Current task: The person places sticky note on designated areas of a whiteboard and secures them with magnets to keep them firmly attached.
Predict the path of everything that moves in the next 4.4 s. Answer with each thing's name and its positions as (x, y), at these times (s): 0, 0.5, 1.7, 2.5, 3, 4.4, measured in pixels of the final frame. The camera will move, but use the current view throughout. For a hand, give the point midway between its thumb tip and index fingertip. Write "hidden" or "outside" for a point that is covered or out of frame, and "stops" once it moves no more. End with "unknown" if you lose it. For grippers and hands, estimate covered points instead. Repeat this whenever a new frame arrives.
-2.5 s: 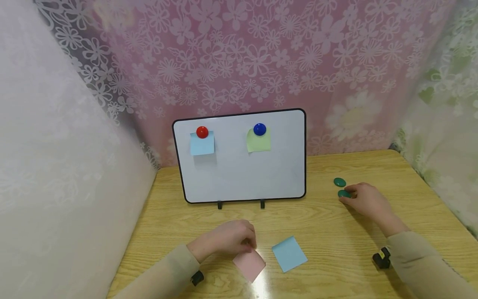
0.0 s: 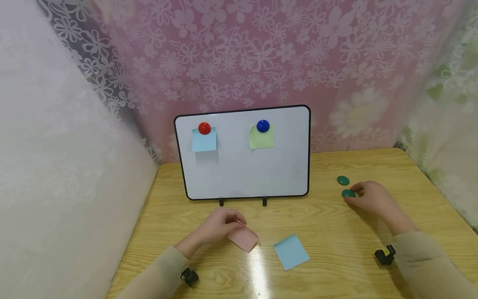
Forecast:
pink sticky note: (243, 238) (242, 228) (234, 213) (226, 208) (222, 207) (215, 202)
round green magnet: (349, 194) (346, 192) (338, 189) (327, 184) (320, 186) (297, 188)
left hand: (250, 224) (243, 216) (231, 204) (222, 200) (218, 198) (211, 192)
right hand: (352, 194) (348, 191) (340, 189) (330, 186) (323, 186) (302, 189)

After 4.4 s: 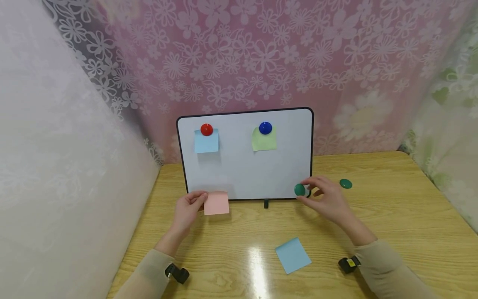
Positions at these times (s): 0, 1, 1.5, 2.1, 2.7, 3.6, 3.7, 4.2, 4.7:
pink sticky note: (217, 203) (216, 201) (216, 198) (215, 195) (212, 192) (209, 191) stops
round green magnet: (300, 190) (272, 192) (253, 197) (234, 198) (224, 194) (215, 182) (215, 181) (212, 179) (211, 177)
left hand: (212, 193) (212, 191) (212, 188) (211, 185) (210, 182) (209, 179) stops
right hand: (304, 192) (276, 195) (258, 199) (239, 200) (229, 197) (220, 183) (220, 182) (218, 179) (216, 177)

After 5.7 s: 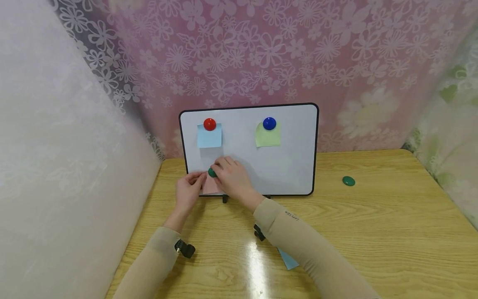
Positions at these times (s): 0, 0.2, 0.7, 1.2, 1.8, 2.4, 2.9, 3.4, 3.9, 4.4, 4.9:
left hand: (211, 173) (211, 174) (207, 177) (204, 180) (202, 183) (203, 183) (204, 186) (208, 186) (212, 187) (218, 188) (225, 190)
right hand: (218, 172) (219, 173) (223, 173) (230, 174) (241, 175) (250, 176) (261, 177) (272, 176) (284, 177) (297, 179) (308, 181)

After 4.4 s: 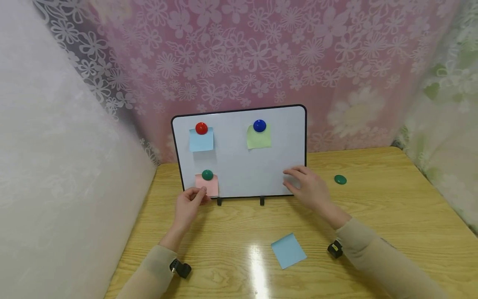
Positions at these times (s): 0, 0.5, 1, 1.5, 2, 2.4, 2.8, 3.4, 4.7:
left hand: (212, 190) (218, 192) (223, 192) (230, 196) (236, 200) (244, 204) (254, 210) (274, 224) (283, 247)
right hand: (289, 179) (299, 181) (307, 181) (316, 181) (325, 182) (334, 180) (343, 179) stops

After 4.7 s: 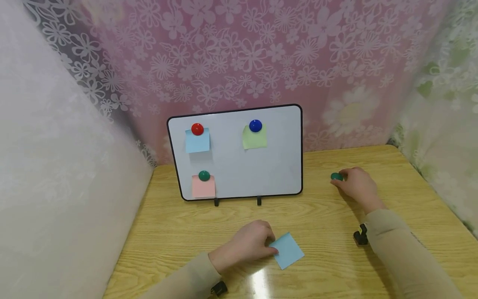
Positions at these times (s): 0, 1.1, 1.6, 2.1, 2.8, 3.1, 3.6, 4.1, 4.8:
blue sticky note: (288, 251) (281, 253) (280, 252) (276, 249) (270, 238) (270, 236) (268, 230) (267, 223) (263, 216)
left hand: (280, 247) (277, 240) (276, 239) (276, 236) (273, 223) (272, 219) (270, 213) (267, 209) (263, 202)

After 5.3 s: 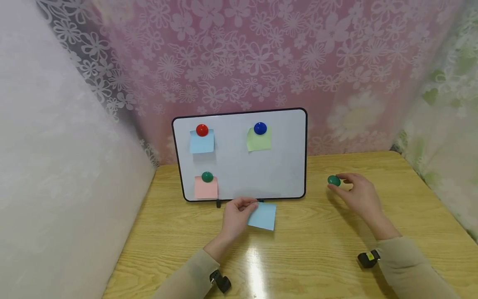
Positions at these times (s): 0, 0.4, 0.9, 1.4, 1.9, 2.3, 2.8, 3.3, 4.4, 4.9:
blue sticky note: (262, 216) (261, 213) (260, 209) (262, 207) (263, 202) (262, 198) (265, 195) (265, 192) (263, 188) (261, 188)
round green magnet: (334, 181) (331, 181) (323, 182) (316, 183) (309, 183) (300, 183) (290, 185) (282, 184) (270, 177) (267, 176)
left hand: (262, 202) (260, 200) (259, 197) (260, 195) (261, 190) (260, 187) (263, 185) (263, 182) (262, 176) (261, 174)
right hand: (336, 181) (333, 181) (325, 181) (319, 183) (312, 184) (304, 185) (294, 187) (285, 186) (274, 179) (270, 177)

